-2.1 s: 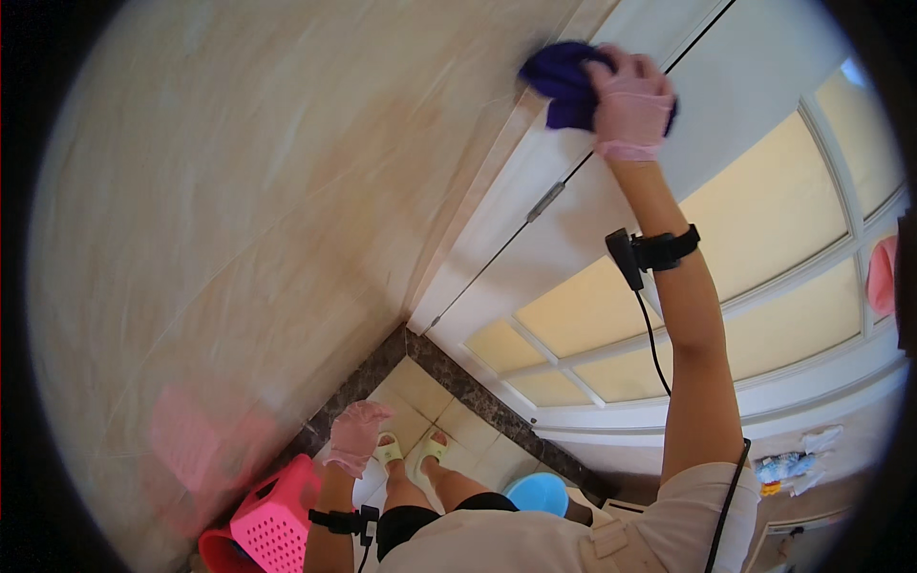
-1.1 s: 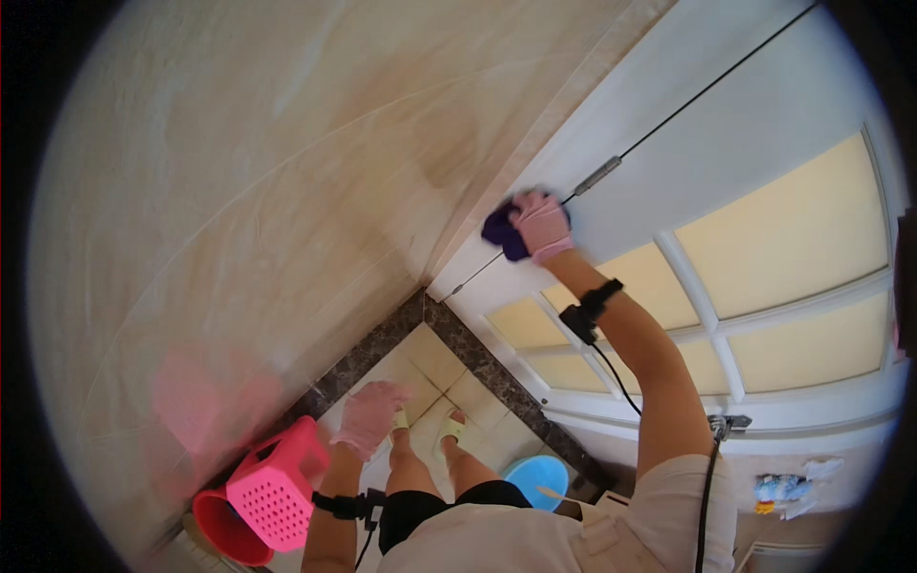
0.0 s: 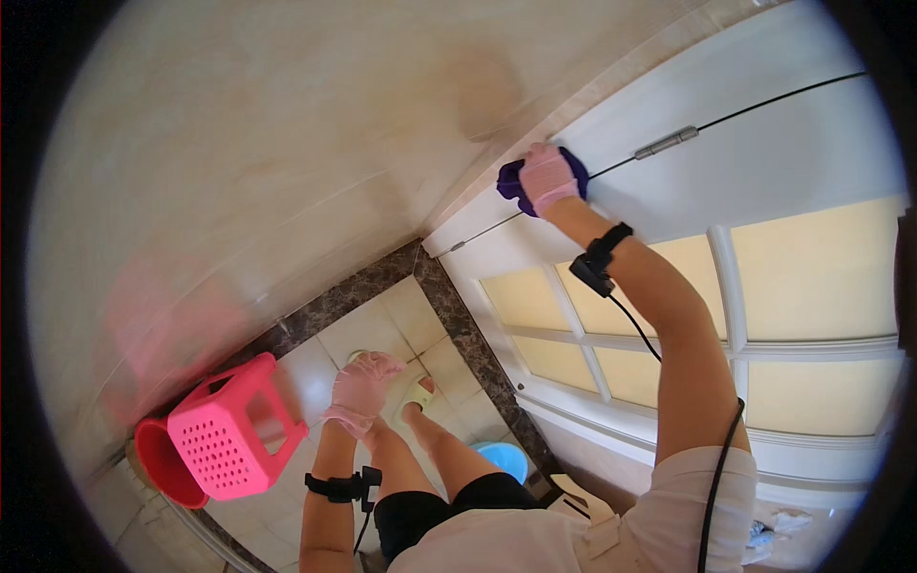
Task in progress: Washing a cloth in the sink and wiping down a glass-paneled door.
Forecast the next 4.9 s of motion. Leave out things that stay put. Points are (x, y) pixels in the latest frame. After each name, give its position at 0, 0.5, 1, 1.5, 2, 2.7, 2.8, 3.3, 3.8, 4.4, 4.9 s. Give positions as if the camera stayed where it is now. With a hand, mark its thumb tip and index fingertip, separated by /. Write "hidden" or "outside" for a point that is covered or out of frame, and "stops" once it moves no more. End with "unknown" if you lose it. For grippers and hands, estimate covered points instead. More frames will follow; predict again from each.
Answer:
purple cloth: (527, 180) (499, 199) (584, 140) (482, 263) (531, 215) (798, 278) (818, 268) (692, 227) (677, 222) (675, 220) (714, 399)
left hand: (385, 380)/(392, 371) (356, 380)/(361, 375) (381, 384)/(387, 381) (387, 381)/(392, 375) (440, 363)/(441, 354) (774, 285)/(771, 281) (797, 260)/(783, 250) (503, 233)/(510, 220) (417, 242)/(427, 233) (478, 265)/(488, 254) (358, 228)/(362, 213)
right hand: (538, 174)/(539, 166) (508, 186)/(513, 178) (582, 167)/(580, 154) (508, 262)/(498, 250) (550, 233)/(552, 224) (802, 297)/(833, 269) (823, 271)/(859, 271) (677, 251)/(691, 221) (662, 246)/(677, 216) (667, 238)/(693, 219) (702, 395)/(731, 393)

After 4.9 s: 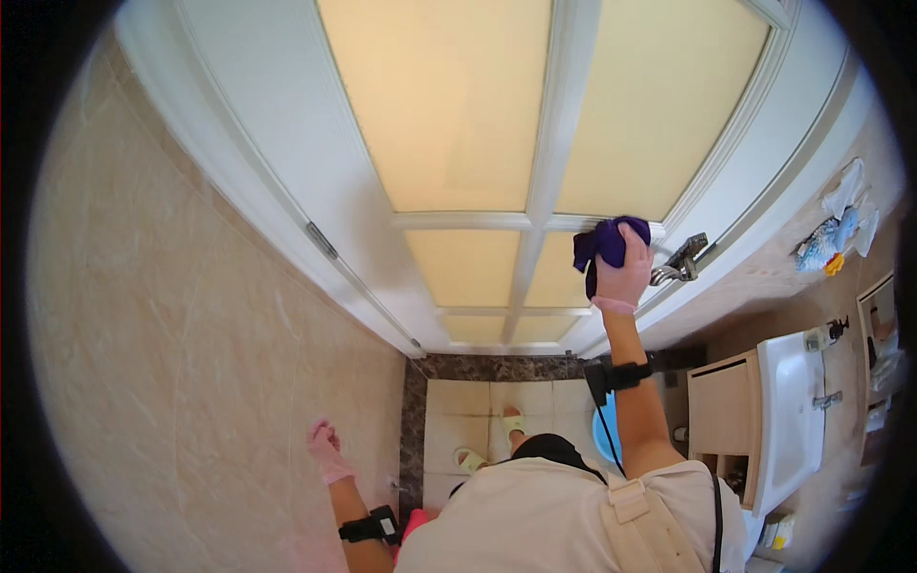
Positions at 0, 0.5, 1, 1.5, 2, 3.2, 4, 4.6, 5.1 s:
purple cloth: (605, 246) (634, 232) (642, 237) (459, 130) (394, 138) (422, 243) (473, 228) (437, 284) (415, 308)
left hand: (327, 424)/(322, 416) (407, 342)/(407, 332) (392, 358)/(391, 346) (410, 333)/(411, 318) (361, 362)/(359, 352) (385, 369)/(387, 358) (381, 396)/(382, 385) (374, 447)/(375, 438) (413, 396)/(416, 391)
right hand: (595, 255)/(608, 225) (619, 239)/(635, 216) (639, 235)/(656, 220) (480, 151)/(476, 96) (420, 143)/(395, 125) (421, 243)/(396, 232) (481, 258)/(462, 242) (456, 291)/(433, 287) (426, 321)/(410, 320)

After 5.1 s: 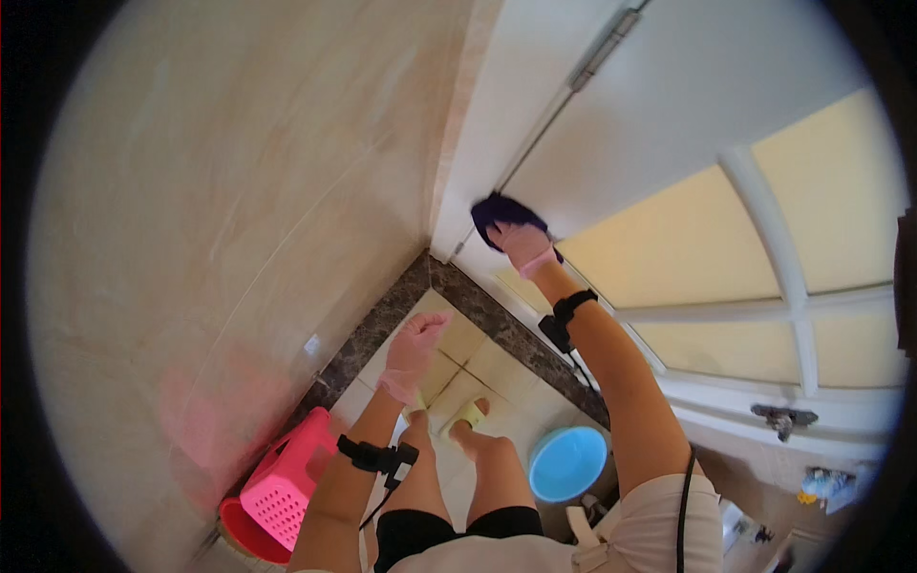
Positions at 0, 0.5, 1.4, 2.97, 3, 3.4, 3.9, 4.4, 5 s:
purple cloth: (504, 221) (458, 151) (517, 174) (535, 266) (537, 265) (538, 232) (599, 222) (713, 316) (758, 318)
left hand: (436, 327)/(440, 322) (444, 287)/(442, 269) (420, 232)/(409, 203) (457, 233)/(411, 201) (457, 233)/(409, 202) (465, 223)/(405, 196) (462, 236)/(402, 207) (451, 219)/(397, 204) (454, 231)/(399, 208)
right hand: (506, 245)/(488, 228) (437, 204)/(426, 167) (522, 189)/(512, 162) (540, 271)/(535, 251) (543, 268)/(539, 249) (529, 252)/(540, 225) (555, 248)/(564, 228) (735, 314)/(757, 342) (783, 323)/(824, 336)

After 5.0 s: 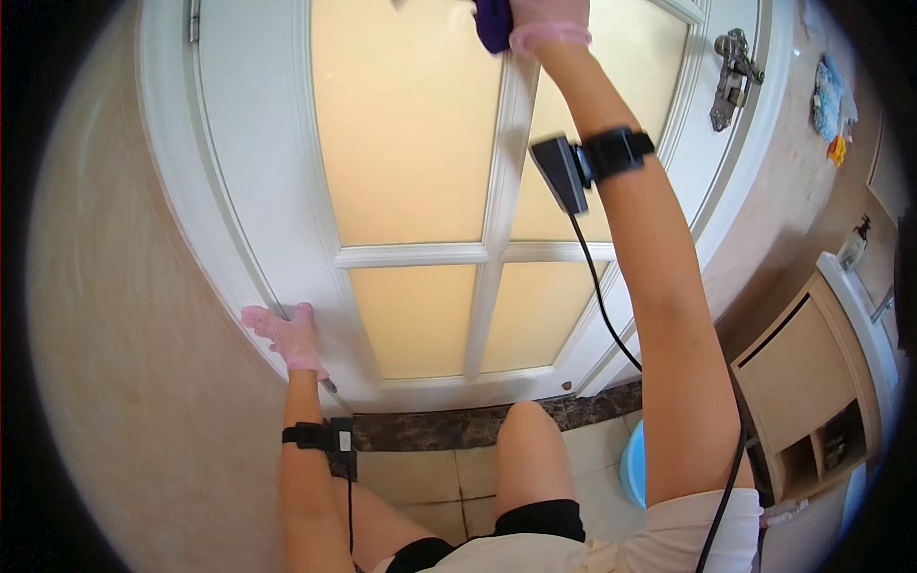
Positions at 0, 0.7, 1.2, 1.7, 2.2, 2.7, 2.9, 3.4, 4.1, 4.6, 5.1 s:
purple cloth: (496, 20) outside (555, 207) (531, 251) (518, 253) (518, 273) (557, 215) (631, 275) (613, 330) (602, 348) (616, 322)
left hand: (302, 304)/(246, 312) (296, 310)/(242, 315) (289, 306)/(237, 312) (285, 308)/(234, 315) (283, 305)/(235, 315) (288, 298)/(237, 310) (285, 300)/(234, 311) stops
right hand: outside outside (563, 212)/(552, 189) (530, 268)/(525, 256) (503, 266)/(503, 263) (503, 268)/(515, 249) (531, 214)/(539, 191) (618, 253)/(643, 239) (606, 311)/(621, 302) (594, 328)/(612, 321) (613, 303)/(631, 290)

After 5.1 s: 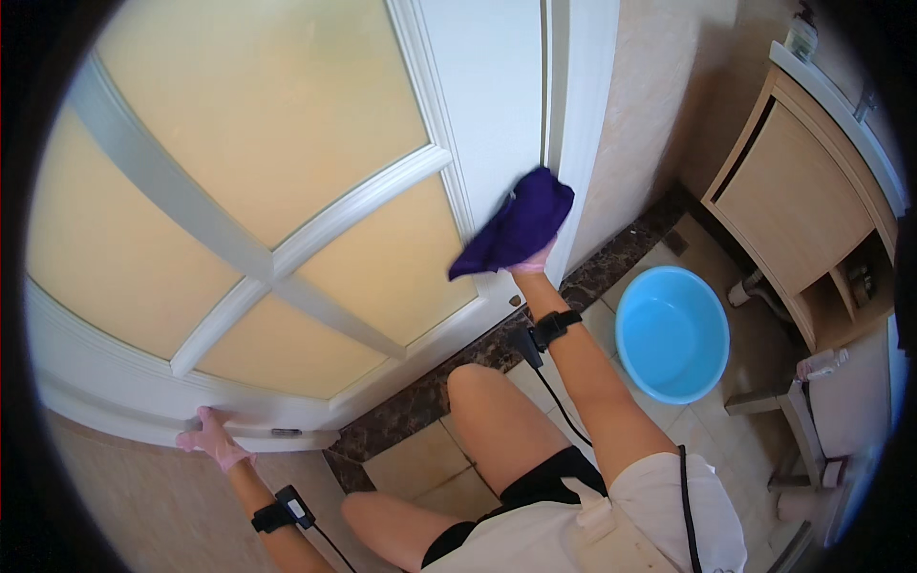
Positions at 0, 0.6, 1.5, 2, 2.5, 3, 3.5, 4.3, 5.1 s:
purple cloth: (519, 225) (493, 284) (498, 266) (520, 299) (547, 280) (534, 266) (477, 318) (527, 317) (468, 341)
left hand: (202, 406)/(188, 422) (197, 412)/(186, 427) (186, 414)/(185, 427) (188, 415)/(189, 427) (186, 417)/(179, 434) (174, 425)/(174, 443) (175, 421)/(177, 435) (190, 411)/(185, 436) (191, 414)/(187, 433)
right hand: (504, 204)/(520, 176) (470, 284)/(472, 266) (483, 280)/(482, 254) (528, 279)/(529, 278) (570, 257)/(576, 242) (544, 259)/(540, 247) (466, 332)/(471, 323) (539, 294)/(526, 295) (468, 345)/(470, 351)

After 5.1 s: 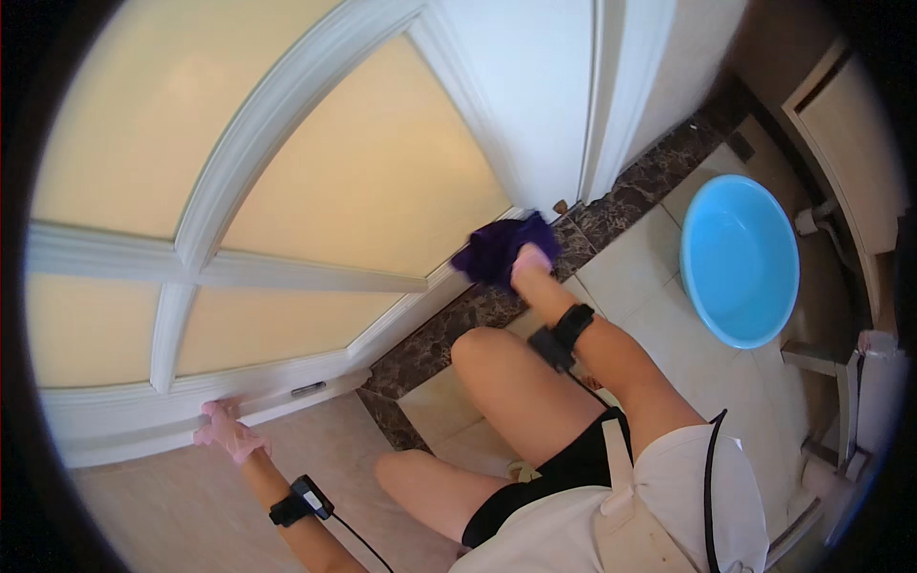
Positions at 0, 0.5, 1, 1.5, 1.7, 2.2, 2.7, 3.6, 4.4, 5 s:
purple cloth: (504, 249) (444, 274) (423, 308) (585, 138) (355, 48) (271, 144) (236, 300) (175, 367) (154, 370) (189, 352)
left hand: (202, 402)/(206, 419) (205, 397)/(201, 427) (208, 389)/(202, 415) (220, 370)/(209, 409) (219, 373)/(210, 410) (228, 373)/(207, 411) (234, 373)/(204, 414) (238, 363)/(207, 405) (244, 359)/(209, 400) (246, 377)/(205, 394)
right hand: (505, 255)/(507, 260) (440, 261)/(451, 233) (426, 286)/(433, 278) (571, 82)/(570, 40) (347, 51)/outside (297, 164)/(217, 146) (250, 284)/(199, 297) (193, 356)/(157, 364) (154, 341)/(131, 374) (194, 337)/(177, 360)

